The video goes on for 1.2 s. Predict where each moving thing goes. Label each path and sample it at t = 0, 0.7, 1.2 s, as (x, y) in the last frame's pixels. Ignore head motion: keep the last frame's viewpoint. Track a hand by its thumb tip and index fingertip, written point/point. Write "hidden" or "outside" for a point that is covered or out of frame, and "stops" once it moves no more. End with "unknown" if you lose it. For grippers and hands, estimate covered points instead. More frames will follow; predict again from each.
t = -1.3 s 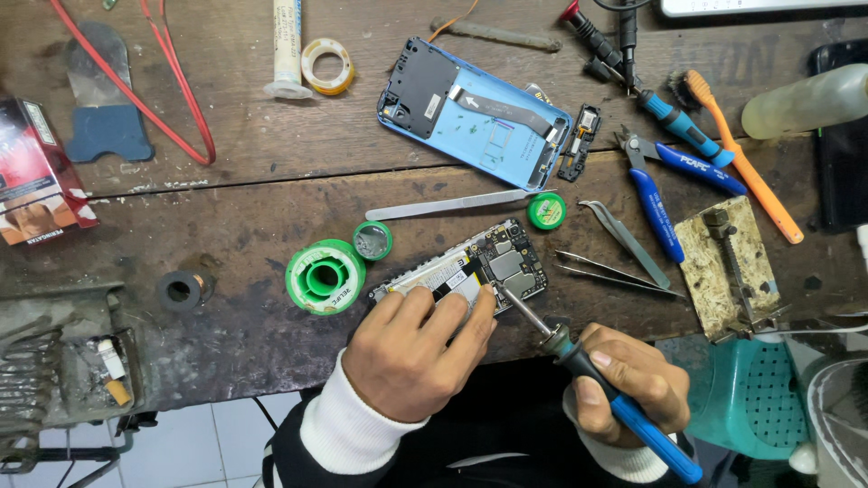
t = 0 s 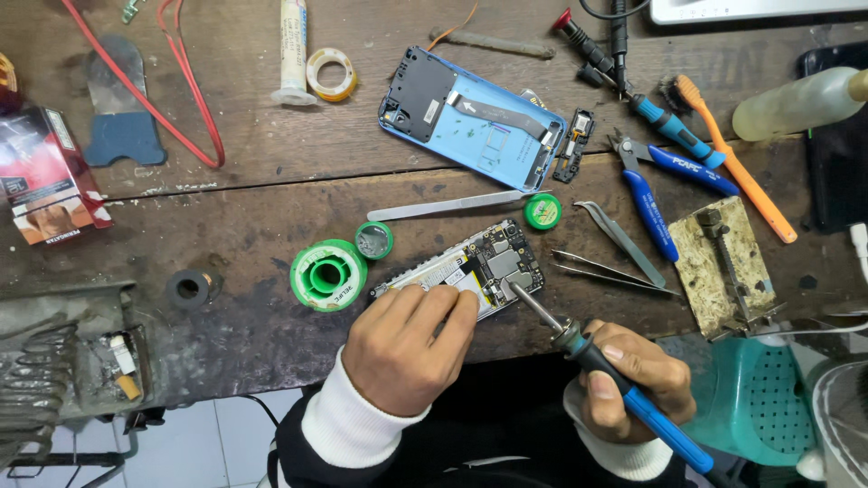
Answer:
soldering iron with blue and black handle: (609, 374) (615, 364) (586, 360)
left hand: (473, 302)/(466, 302) (397, 322)/(414, 327) (389, 351)/(385, 353)
right hand: (600, 373)/(615, 361) (605, 366)/(616, 348) (553, 356)/(557, 339)

